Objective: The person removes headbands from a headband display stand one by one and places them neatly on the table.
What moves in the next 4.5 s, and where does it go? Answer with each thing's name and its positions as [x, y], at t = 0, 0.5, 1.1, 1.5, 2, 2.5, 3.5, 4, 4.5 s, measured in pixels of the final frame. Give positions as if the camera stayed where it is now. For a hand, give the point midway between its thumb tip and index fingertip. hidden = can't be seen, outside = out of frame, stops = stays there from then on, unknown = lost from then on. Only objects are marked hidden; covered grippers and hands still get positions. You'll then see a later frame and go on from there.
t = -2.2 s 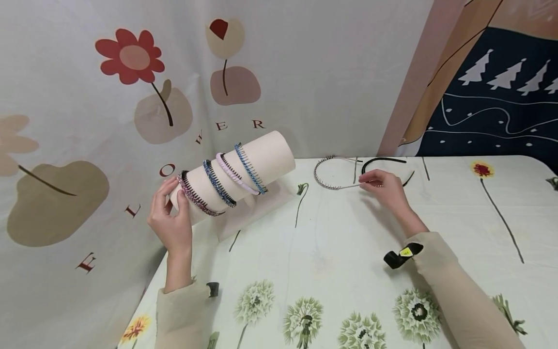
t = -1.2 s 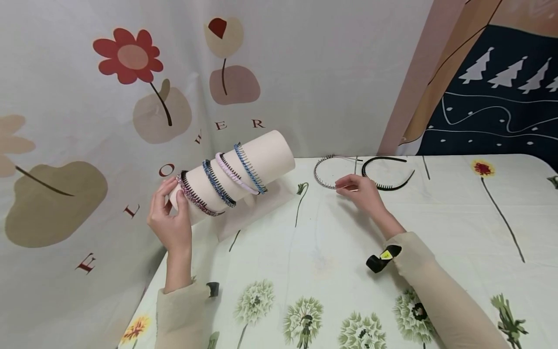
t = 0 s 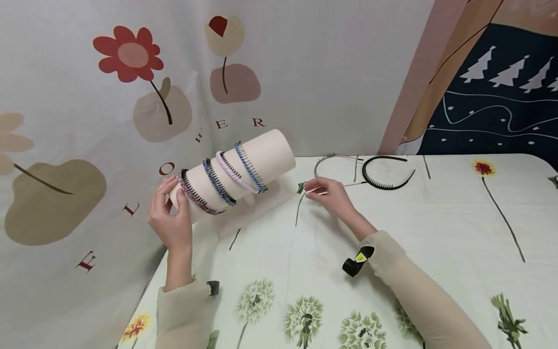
light blue beaded headband: [249, 168] [249, 168] [249, 168] [249, 168] [250, 169] [256, 166] [274, 153] [284, 146] [297, 144]
right hand: [298, 191] [285, 193] [270, 194] [260, 195] [258, 198] [268, 189] [284, 173] [292, 167] [305, 166]

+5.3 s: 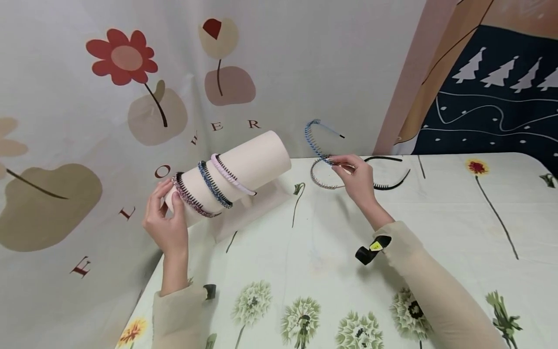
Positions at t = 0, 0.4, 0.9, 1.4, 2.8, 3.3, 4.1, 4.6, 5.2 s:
light blue beaded headband: [315, 142] [323, 142] [333, 143] [344, 143] [388, 154] [405, 157] [415, 163] [417, 166] [420, 169]
right hand: [325, 163] [337, 162] [348, 161] [360, 161] [406, 171] [418, 175] [432, 178] [435, 181] [439, 183]

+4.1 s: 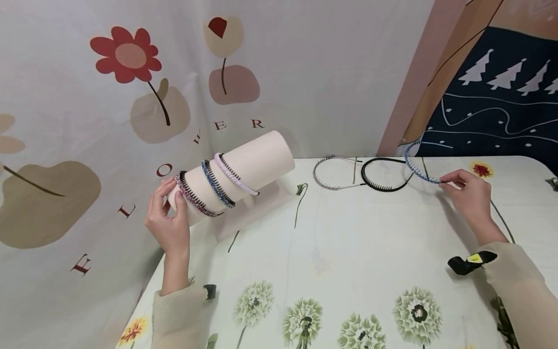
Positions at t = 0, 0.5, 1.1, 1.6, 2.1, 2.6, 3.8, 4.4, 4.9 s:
light blue beaded headband: [419, 165] [422, 167] [424, 170] stops
right hand: [436, 181] [439, 183] [443, 185] [445, 187] [446, 187] [446, 187] [449, 185] stops

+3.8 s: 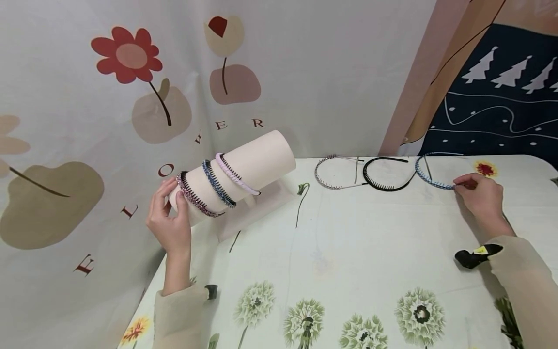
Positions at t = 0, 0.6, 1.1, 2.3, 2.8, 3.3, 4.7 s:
right hand: [452, 185] [454, 183] [453, 185] [436, 178] [426, 179] [409, 178] [336, 179]

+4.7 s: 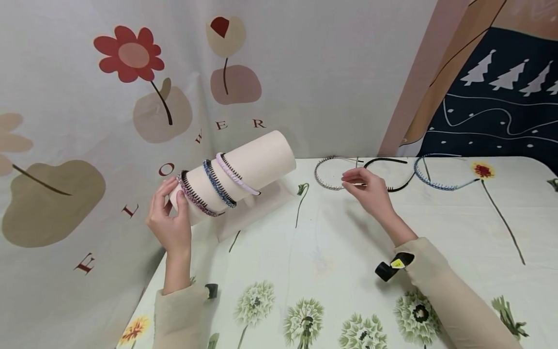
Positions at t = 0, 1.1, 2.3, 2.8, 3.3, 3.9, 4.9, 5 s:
lilac headband with black teeth: [234, 174] [234, 174] [234, 174] [232, 173] [236, 172] [246, 166] [279, 144] [281, 144]
right hand: [336, 179] [281, 187] [239, 188] [238, 187] [244, 189] [254, 182] [284, 164] [286, 163]

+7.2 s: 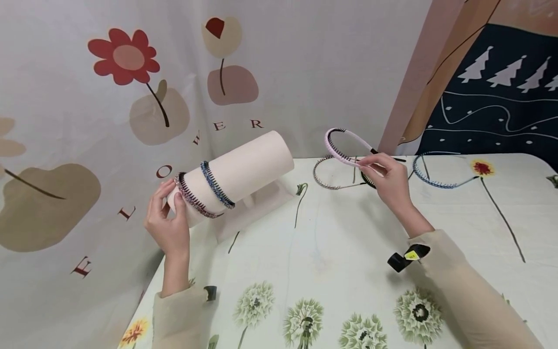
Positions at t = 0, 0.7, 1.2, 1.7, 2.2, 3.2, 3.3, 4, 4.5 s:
lilac headband with black teeth: [344, 148] [369, 153] [391, 153] [419, 157] [439, 158] [478, 159] [481, 160] [498, 167] [494, 177]
right hand: [354, 165] [382, 168] [405, 169] [432, 172] [452, 174] [495, 176] [495, 176] [513, 180] [506, 191]

